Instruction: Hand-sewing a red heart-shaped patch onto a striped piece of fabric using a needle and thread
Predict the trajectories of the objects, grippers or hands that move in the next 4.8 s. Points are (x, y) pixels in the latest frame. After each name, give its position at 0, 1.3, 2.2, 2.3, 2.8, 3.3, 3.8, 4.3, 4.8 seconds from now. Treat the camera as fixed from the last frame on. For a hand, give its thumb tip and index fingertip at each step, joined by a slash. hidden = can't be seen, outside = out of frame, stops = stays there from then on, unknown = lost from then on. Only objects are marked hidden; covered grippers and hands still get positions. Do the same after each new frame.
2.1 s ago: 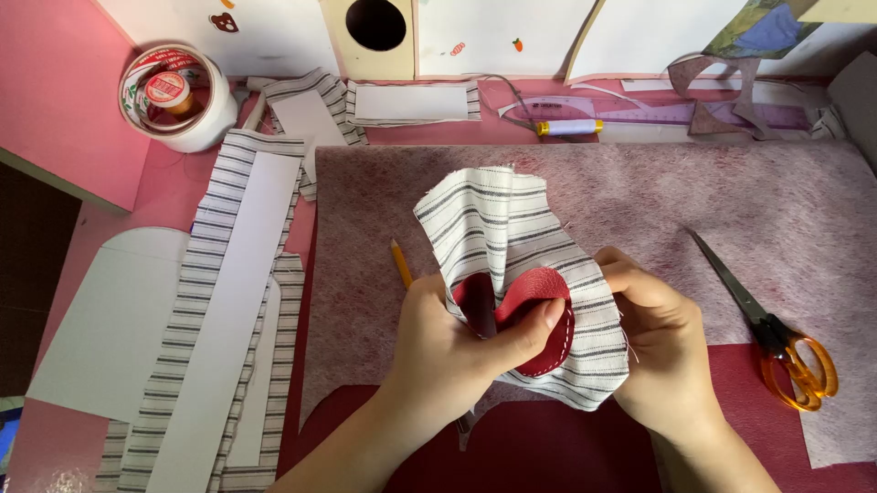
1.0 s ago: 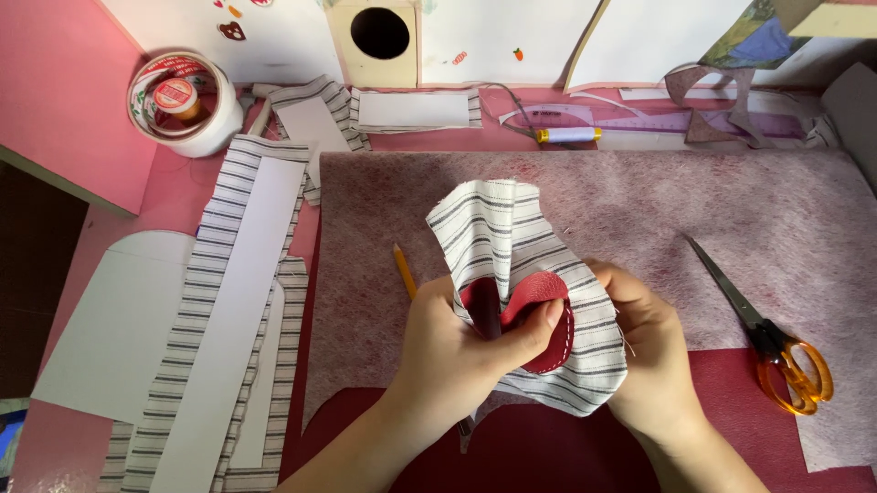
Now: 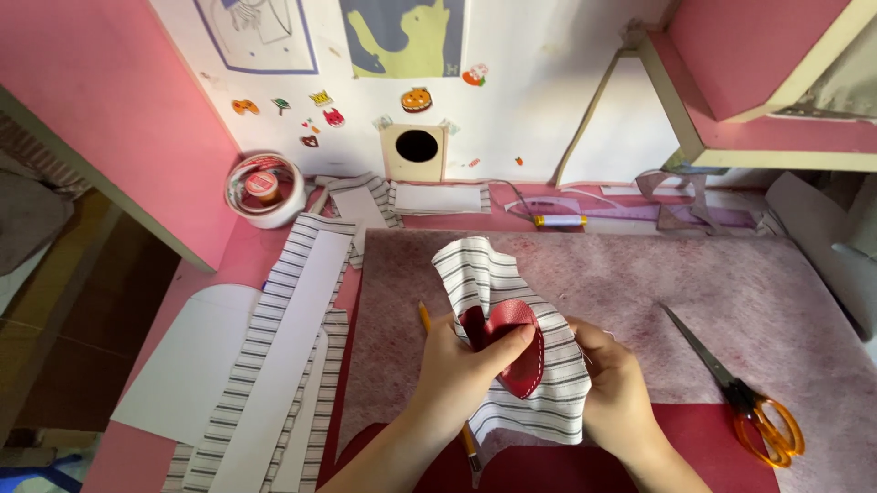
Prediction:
striped fabric with red heart patch: (513, 342) (441, 296) (505, 332) (505, 330) (477, 308) (498, 310) (507, 320) (506, 320) (523, 325)
needle with white thread: (586, 356) (588, 303) (755, 330) (747, 334) (694, 359) (648, 380) (557, 355) stops
left hand: (530, 329)/(516, 343) (453, 277)/(453, 276) (519, 327)/(495, 344) (520, 325)/(488, 348) (497, 307)/(467, 329) (522, 317)/(476, 347) (536, 334)/(520, 340) (539, 334)/(511, 349) (542, 344)/(535, 325)
right hand: (531, 375)/(534, 325) (623, 303)/(622, 274) (836, 346)/(834, 361) unknown

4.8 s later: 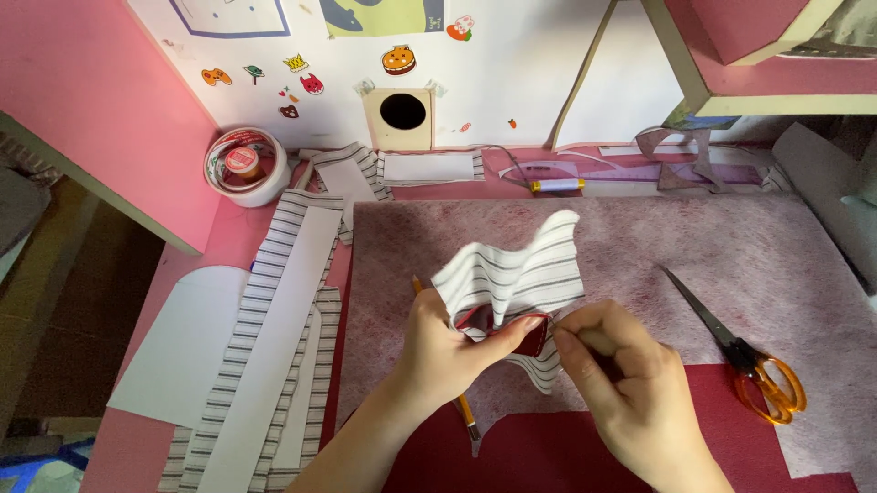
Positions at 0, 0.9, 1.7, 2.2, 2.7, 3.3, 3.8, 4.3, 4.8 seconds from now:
striped fabric with red heart patch: (517, 299) (505, 310) (527, 326) (518, 321) (504, 301) (474, 278) (522, 311) (523, 316) (518, 306)
needle with white thread: (552, 323) (584, 280) (580, 347) (658, 247) (750, 290) (716, 308) (578, 297) (583, 312) (588, 326)
left hand: (537, 318)/(528, 299) (531, 312)/(495, 327) (550, 326)/(542, 312) (543, 316)/(531, 308) (551, 294)/(515, 313) (509, 276)/(480, 287) (546, 310)/(534, 306) (544, 307)/(524, 322) (537, 306)/(502, 328)
right hand: (560, 343)/(562, 344) (598, 292)/(588, 270) (557, 326)/(550, 302) (721, 236)/(716, 245) outside outside (562, 307)/(549, 285) (557, 313)/(549, 310) (580, 287)/(561, 264)

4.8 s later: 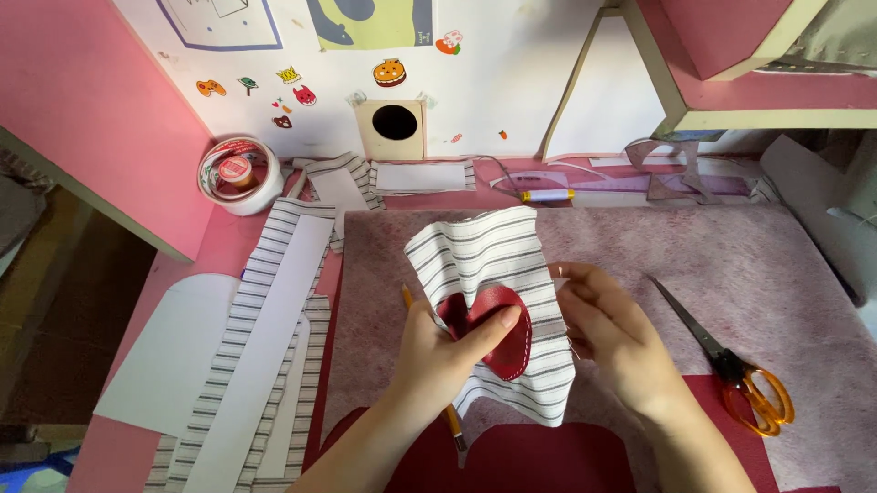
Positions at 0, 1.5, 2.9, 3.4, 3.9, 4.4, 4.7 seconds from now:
needle with white thread: (570, 336) (572, 350) (570, 348) (556, 302) (529, 312) (569, 295) (568, 336)
left hand: (516, 316)/(482, 337) (516, 316)/(501, 320) (517, 315)/(503, 311) (505, 306)/(483, 330) (514, 316)/(490, 339) (516, 317)/(490, 332) (509, 313)/(491, 320)
right hand: (562, 296)/(545, 273) (526, 337)/(526, 319) (533, 336)/(527, 321) (558, 310)/(554, 296) (542, 328)/(533, 316) (574, 296)/(574, 280) (544, 328)/(534, 315)

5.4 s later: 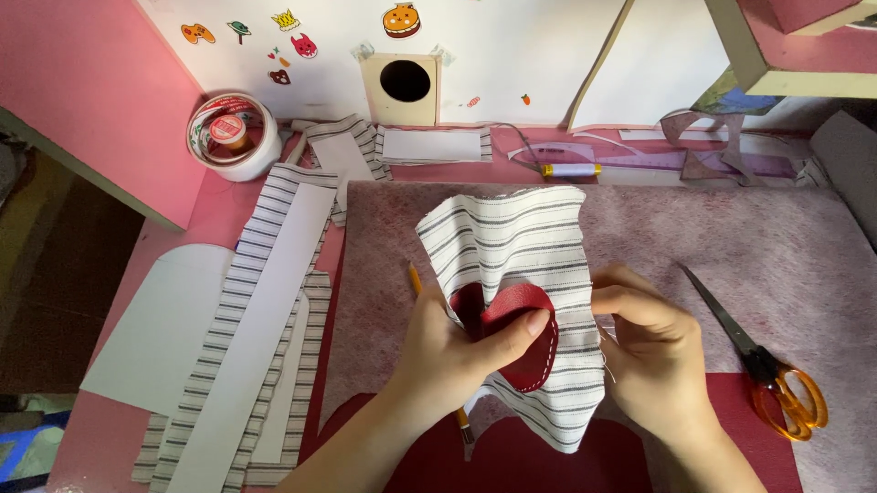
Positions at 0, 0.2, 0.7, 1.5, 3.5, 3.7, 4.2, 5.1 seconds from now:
striped fabric with red heart patch: (518, 312) (521, 315) (522, 317) (521, 312) (501, 294) (499, 293) (504, 294) (545, 313)
needle with white thread: (606, 356) (607, 362) (608, 361) (600, 338) hidden (571, 297) (552, 318) hidden
left hand: (545, 315)/(523, 314) (547, 320)/(518, 333) (547, 317)/(528, 323) (542, 310)/(525, 319) (518, 291)/(478, 321) (522, 300)/(495, 323) (535, 302)/(513, 316) (538, 326)/(540, 311)
right hand: (565, 325)/(562, 319) (567, 327)/(560, 317) (548, 334)/(551, 312) (539, 335)/(549, 308) outside (606, 332)/(588, 313) (567, 342)/(563, 343) (565, 335)/(556, 335)

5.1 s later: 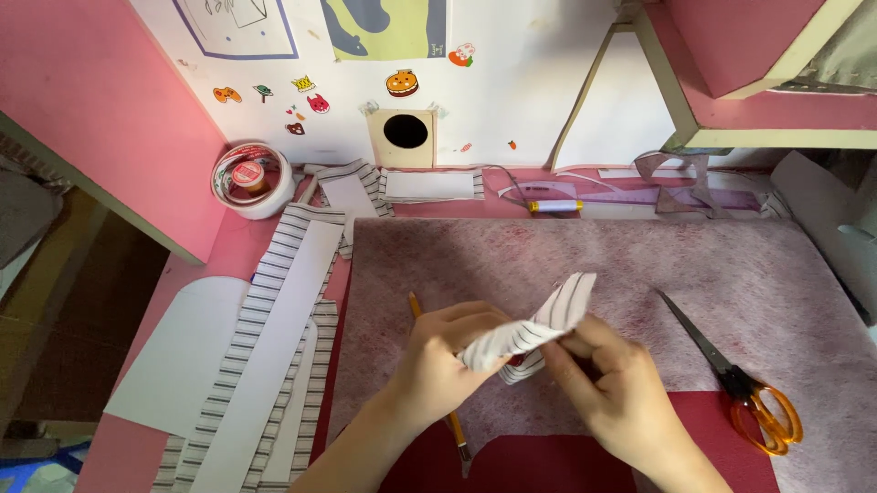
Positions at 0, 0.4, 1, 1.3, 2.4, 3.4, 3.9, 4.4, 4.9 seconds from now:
striped fabric with red heart patch: (529, 333) (533, 330) (503, 349) (506, 357) (461, 290) (491, 313) (495, 311) (495, 316) (492, 308)
needle with white thread: hidden hidden hidden (571, 352) (741, 310) (630, 342) (639, 344) stops
left hand: (523, 344)/(523, 330) (515, 344)/(516, 333) (524, 343)/(514, 326) (554, 363)/(522, 340) (472, 279)/(464, 263) (509, 303)/(497, 313) (511, 307)/(483, 324) (510, 309)/(490, 318) (504, 304)/(488, 321)
right hand: (548, 353)/(541, 353) (547, 348)/(548, 352) (537, 348)/(524, 324) (539, 343)/(536, 340) outside (521, 321)/(528, 329) (524, 321)/(537, 334) (545, 313)/(541, 289) (542, 331)/(524, 309)

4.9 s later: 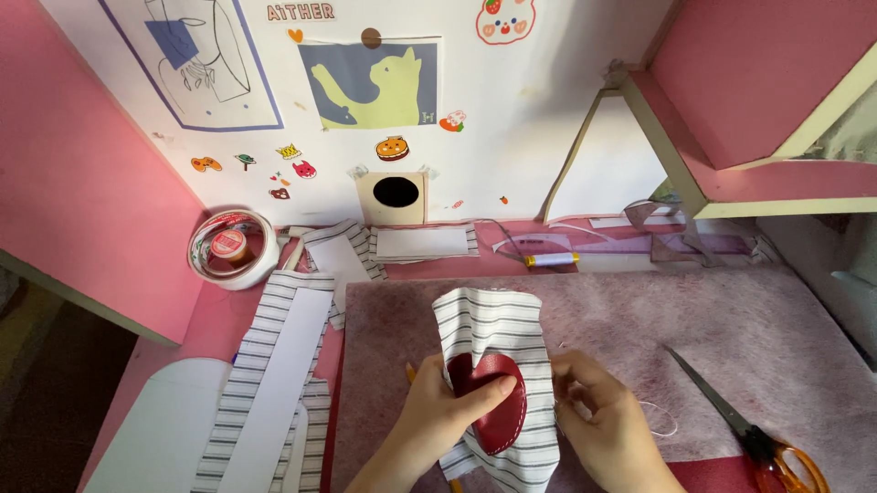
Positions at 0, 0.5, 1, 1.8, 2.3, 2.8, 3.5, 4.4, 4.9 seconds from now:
needle with white thread: (658, 418) (661, 414) (659, 419) (657, 418) (650, 418) (644, 417) (566, 345) (562, 366) (565, 383)
left hand: (512, 382)/(494, 400) (514, 384)/(495, 394) (518, 389)/(497, 403) (521, 395)/(516, 399) (528, 395)/(509, 408) (529, 393)/(508, 409) (508, 371)/(496, 391) (517, 378)/(493, 400) (522, 381)/(494, 406)
right hand: (551, 402)/(530, 379) (553, 396)/(537, 381) (549, 389)/(537, 381) (539, 399)/(530, 385) (529, 410)/(525, 372) (524, 411)/(521, 373) (572, 365)/(569, 344) (557, 379)/(548, 370) (556, 384)/(542, 370)

